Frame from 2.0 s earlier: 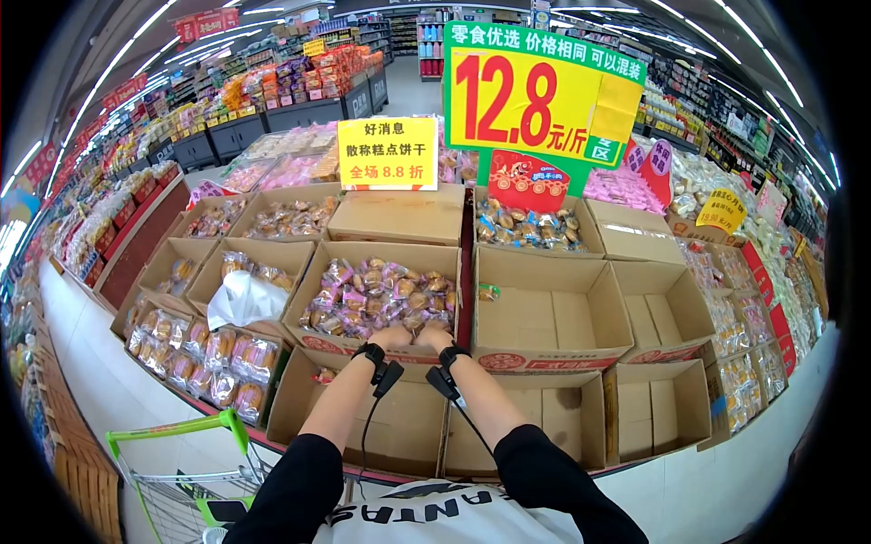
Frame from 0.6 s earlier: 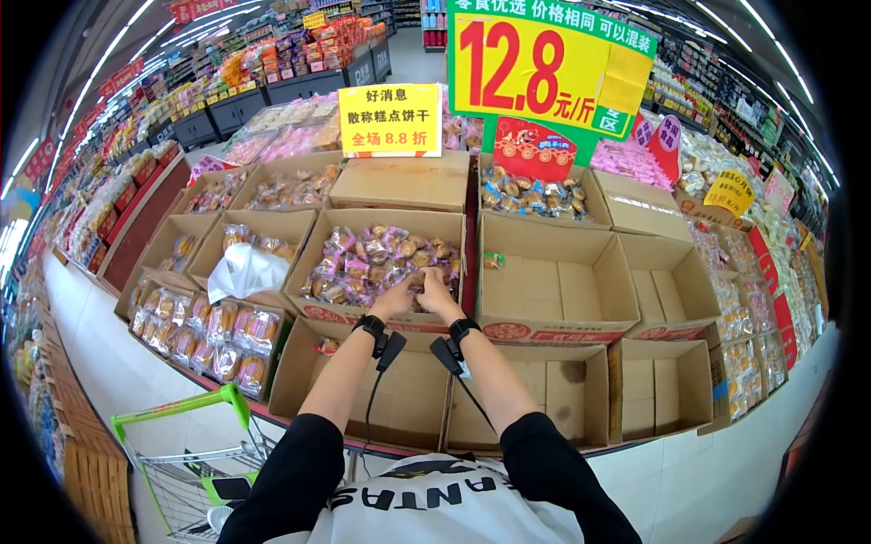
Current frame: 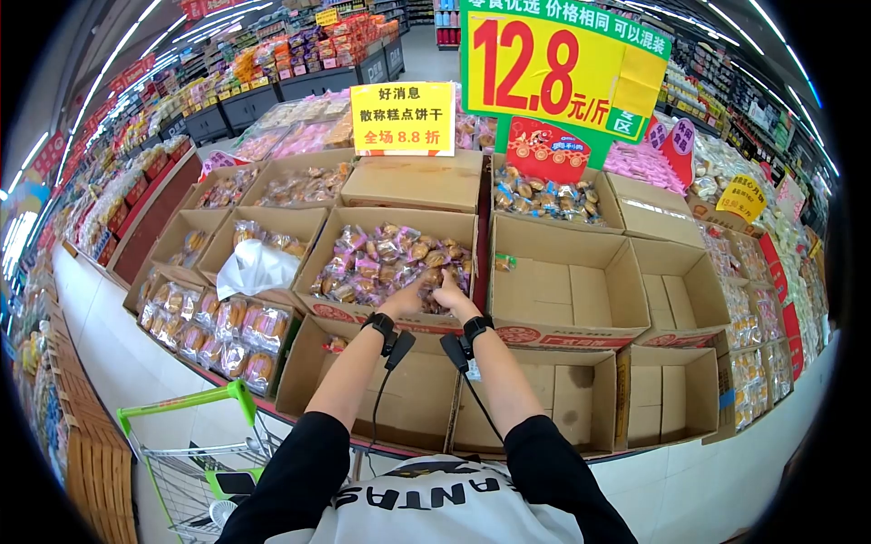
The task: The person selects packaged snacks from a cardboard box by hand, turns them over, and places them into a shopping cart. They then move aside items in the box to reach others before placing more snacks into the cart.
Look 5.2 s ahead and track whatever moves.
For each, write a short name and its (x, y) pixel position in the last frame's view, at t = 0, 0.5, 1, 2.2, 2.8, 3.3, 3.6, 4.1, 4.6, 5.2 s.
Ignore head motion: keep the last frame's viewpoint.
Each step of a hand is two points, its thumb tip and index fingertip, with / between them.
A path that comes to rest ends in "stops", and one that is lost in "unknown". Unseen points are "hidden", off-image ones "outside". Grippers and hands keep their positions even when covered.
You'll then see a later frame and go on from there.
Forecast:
handful of pink-wrapped pastries: (430, 283) (431, 285) (431, 291) (425, 292) (425, 292) (425, 293) (426, 292) (428, 285) (416, 276) (410, 282)
left hand: (413, 299)/(425, 273) (415, 289)/(428, 270) (423, 307)/(417, 310) (422, 314)/(413, 314) (421, 318)/(412, 319) (421, 318)/(412, 318) (421, 317)/(413, 317) (416, 303)/(411, 296) (404, 272)/(389, 257) (406, 291)/(401, 269)
right hand: (434, 292)/(443, 266) (440, 279)/(442, 263) (436, 272)/(444, 264) (430, 282)/(436, 273) (429, 282)/(435, 273) (428, 283)/(435, 273) (429, 281)/(435, 273) (433, 267)/(444, 262) (434, 262)/(440, 262) (425, 274)/(416, 273)

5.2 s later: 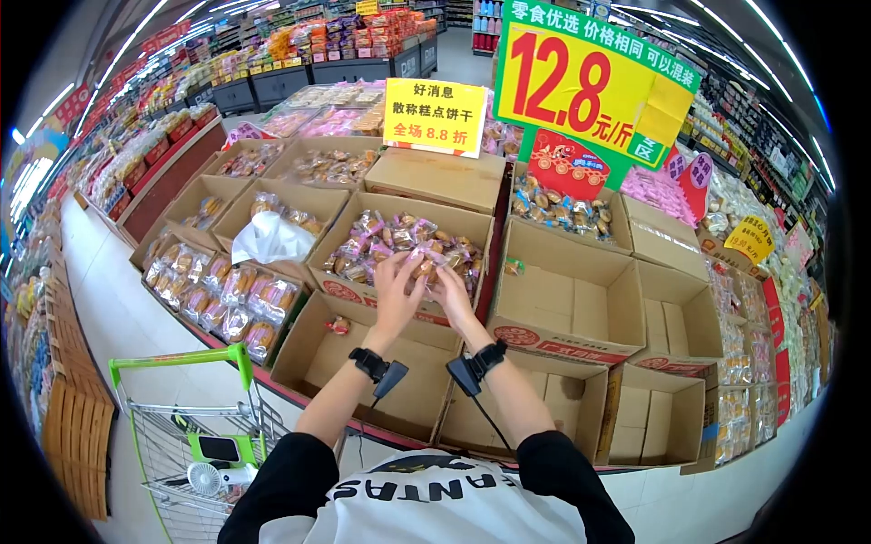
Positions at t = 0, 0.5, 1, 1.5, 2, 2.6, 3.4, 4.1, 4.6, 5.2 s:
handful of pink-wrapped pastries: (423, 269) (323, 339) (248, 484) (268, 540) (251, 534) hidden hidden hidden hidden hidden
left hand: (419, 277)/(418, 255) (337, 365)/(315, 350) (265, 492)/(239, 486) outside outside/(236, 540) (198, 496)/(191, 492) unknown
right hand: (439, 264)/(430, 262) (330, 364)/(328, 322) (255, 485)/(248, 460) (270, 535)/(266, 523) (274, 533)/(267, 530) (275, 486)/(273, 487) (330, 396)/(322, 392) (429, 297)/(420, 293) (459, 293)/(452, 288) (431, 276)/(429, 271)

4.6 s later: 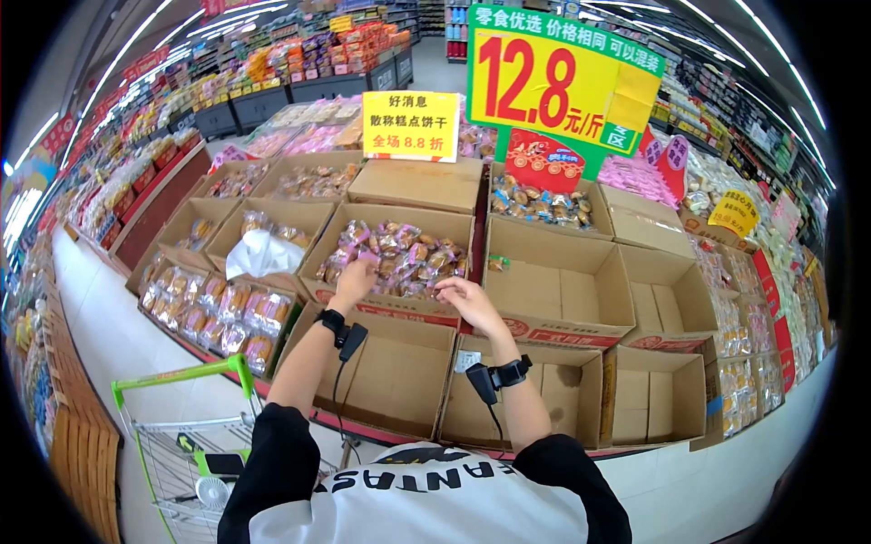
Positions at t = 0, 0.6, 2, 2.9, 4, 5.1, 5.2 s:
left hand: (372, 272)/(374, 265) (378, 285)/(374, 284) (386, 280)/(380, 276) (388, 287)/(379, 284) (388, 289)/(379, 289) (388, 288)/(397, 290) (387, 289)/(396, 290)
right hand: (444, 288)/(438, 285) (417, 276)/(415, 272) (406, 281)/(411, 278) (405, 282)/(414, 274) unknown

